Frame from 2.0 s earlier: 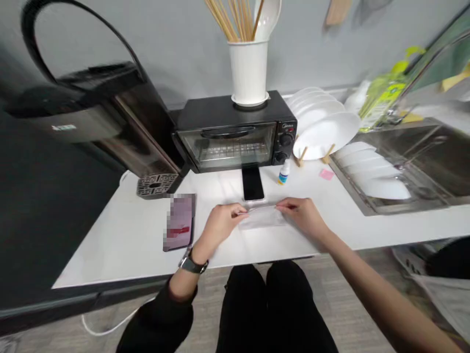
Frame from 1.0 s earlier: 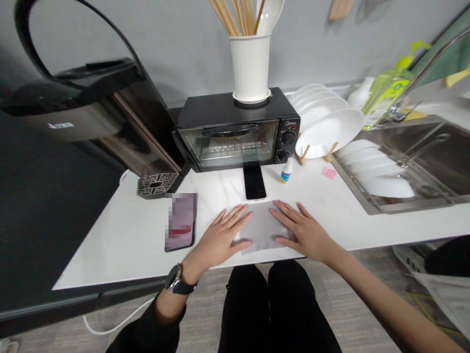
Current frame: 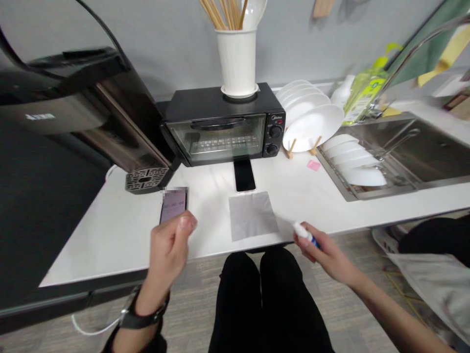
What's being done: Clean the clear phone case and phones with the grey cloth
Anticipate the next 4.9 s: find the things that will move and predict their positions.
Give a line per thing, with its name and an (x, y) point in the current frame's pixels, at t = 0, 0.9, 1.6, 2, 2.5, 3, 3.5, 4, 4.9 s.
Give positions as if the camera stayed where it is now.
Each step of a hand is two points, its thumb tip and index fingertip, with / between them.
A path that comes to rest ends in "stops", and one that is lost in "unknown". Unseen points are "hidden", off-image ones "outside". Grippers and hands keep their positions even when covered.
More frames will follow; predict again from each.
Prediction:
small white spray bottle with blue label: (306, 234) (264, 208) (265, 208) (264, 215) (274, 248) (289, 165) stops
left hand: (197, 220)/(199, 242) (228, 214)/(222, 226) (228, 214)/(222, 227) (235, 222)/(228, 231) (278, 244)/(256, 251) (250, 232)/(253, 209) (252, 178)/(234, 179) (238, 189)/(239, 169) (247, 194)/(246, 172)
right hand: (294, 240)/(291, 245) (261, 211)/(252, 204) (264, 212)/(256, 206) (265, 220)/(253, 211) (270, 252)/(253, 240) (280, 172)/(295, 145) (285, 207)/(279, 203) (253, 170)/(252, 162) (257, 160)/(257, 175)

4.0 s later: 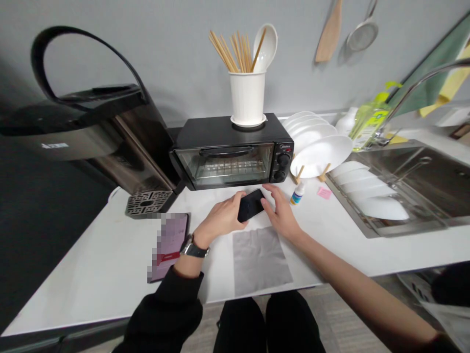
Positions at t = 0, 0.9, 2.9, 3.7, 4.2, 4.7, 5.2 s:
grey cleaning cloth: (260, 260) (260, 260) (260, 260) (260, 260) (260, 260) (290, 249) (266, 243)
black-screened smartphone: (251, 204) (260, 210) (228, 184) (254, 205) (249, 206) stops
clear phone case: (251, 205) (260, 211) (265, 217) (260, 221) (247, 240) (241, 253) (257, 248)
left hand: (245, 218)/(247, 196) (255, 224)/(254, 199) (237, 195)/(228, 172) (256, 214)/(260, 198) (249, 263)/(236, 229) (239, 274)/(230, 238) (254, 267)/(247, 222)
right hand: (262, 199)/(262, 189) (267, 188)/(266, 203) (272, 187)/(268, 187) (267, 195)/(263, 194) (263, 224)/(263, 220) (308, 234)/(308, 238) (259, 270)/(257, 247)

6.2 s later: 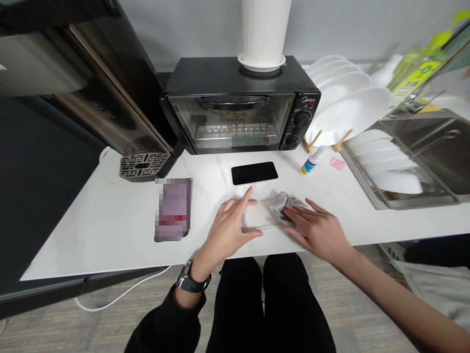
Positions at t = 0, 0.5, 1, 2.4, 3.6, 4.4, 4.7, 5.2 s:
grey cleaning cloth: (285, 207) (288, 208) (276, 220) (250, 215) (257, 219) (287, 209) (257, 219) (251, 215)
clear phone case: (263, 214) (265, 213) (263, 214) (275, 210) (276, 212) (264, 214) (274, 211) (274, 211)
left hand: (260, 233)/(252, 186) (260, 233)/(253, 186) (256, 231)/(249, 186) (252, 227)/(247, 185) (257, 231)/(251, 186) (259, 233)/(252, 186) (256, 233)/(250, 187) (255, 231)/(250, 186)
right hand: (281, 229)/(280, 210) (285, 233)/(280, 219) (273, 242)/(270, 222) (240, 246)/(248, 221) (248, 252)/(249, 231) (282, 227)/(280, 214) (250, 252)/(250, 233) (242, 251)/(245, 225)

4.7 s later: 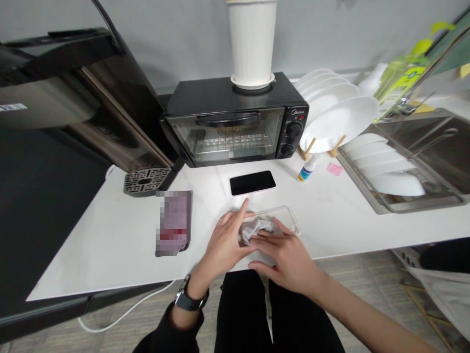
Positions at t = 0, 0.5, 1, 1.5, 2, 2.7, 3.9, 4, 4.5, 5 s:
grey cleaning cloth: (257, 229) (251, 225) (256, 228) (274, 220) (282, 223) (250, 231) (264, 234) (282, 228) (278, 232) (271, 234)
clear phone case: (273, 222) (273, 221) (270, 220) (262, 224) (264, 227) (274, 223) (270, 226) (265, 228) stops
left hand: (257, 244)/(248, 198) (256, 243)/(248, 197) (256, 241)/(250, 198) (256, 240)/(253, 198) (261, 244)/(253, 198) (247, 238)/(254, 200) (255, 243)/(256, 202) (259, 244)/(256, 201) stops
right hand: (250, 265)/(250, 245) (242, 264)/(245, 236) (250, 254)/(254, 227) (259, 247)/(265, 224) (274, 242)/(275, 223) (242, 268)/(245, 235) (260, 267)/(259, 241) (281, 253)/(277, 234) (280, 256)/(275, 237) (274, 261)/(268, 240)

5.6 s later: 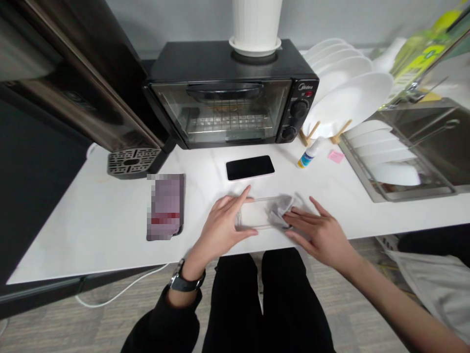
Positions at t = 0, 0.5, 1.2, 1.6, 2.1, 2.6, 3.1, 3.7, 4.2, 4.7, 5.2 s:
grey cleaning cloth: (285, 211) (278, 213) (281, 203) (280, 208) (272, 213) (273, 212) (262, 219) (279, 214) (278, 215) (272, 219) (270, 221)
right hand: (283, 233)/(277, 220) (281, 239)/(272, 221) (272, 230)/(271, 211) (281, 232)/(275, 220) (273, 241)/(268, 224) (273, 238)/(266, 225) (264, 250)/(259, 229) (274, 244)/(270, 222) (275, 243)/(269, 223) (274, 246)/(269, 227) (269, 249)/(265, 230)

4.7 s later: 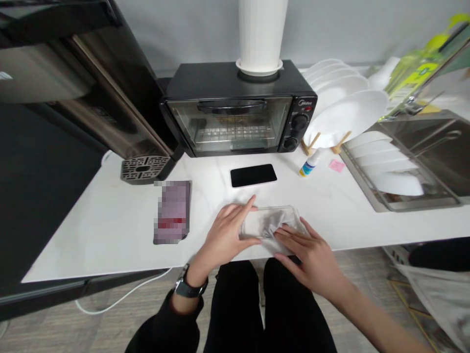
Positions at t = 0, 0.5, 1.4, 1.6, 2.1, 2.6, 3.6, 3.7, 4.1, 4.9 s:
grey cleaning cloth: (275, 227) (274, 228) (255, 217) (281, 221) (279, 224) (274, 226) (258, 221) (276, 226) (257, 219) (295, 215)
clear phone case: (265, 222) (267, 222) (275, 215) (264, 221) (265, 221) (264, 220) (276, 217) (266, 221) (277, 217) (271, 218)
right hand: (277, 253)/(272, 235) (272, 256)/(268, 237) (246, 253)/(251, 223) (280, 247)/(275, 230) (278, 253)/(274, 232) (275, 254)/(269, 236) (254, 260)/(252, 235) (277, 252)/(271, 234) (248, 259)/(248, 230) (288, 243)/(283, 223)

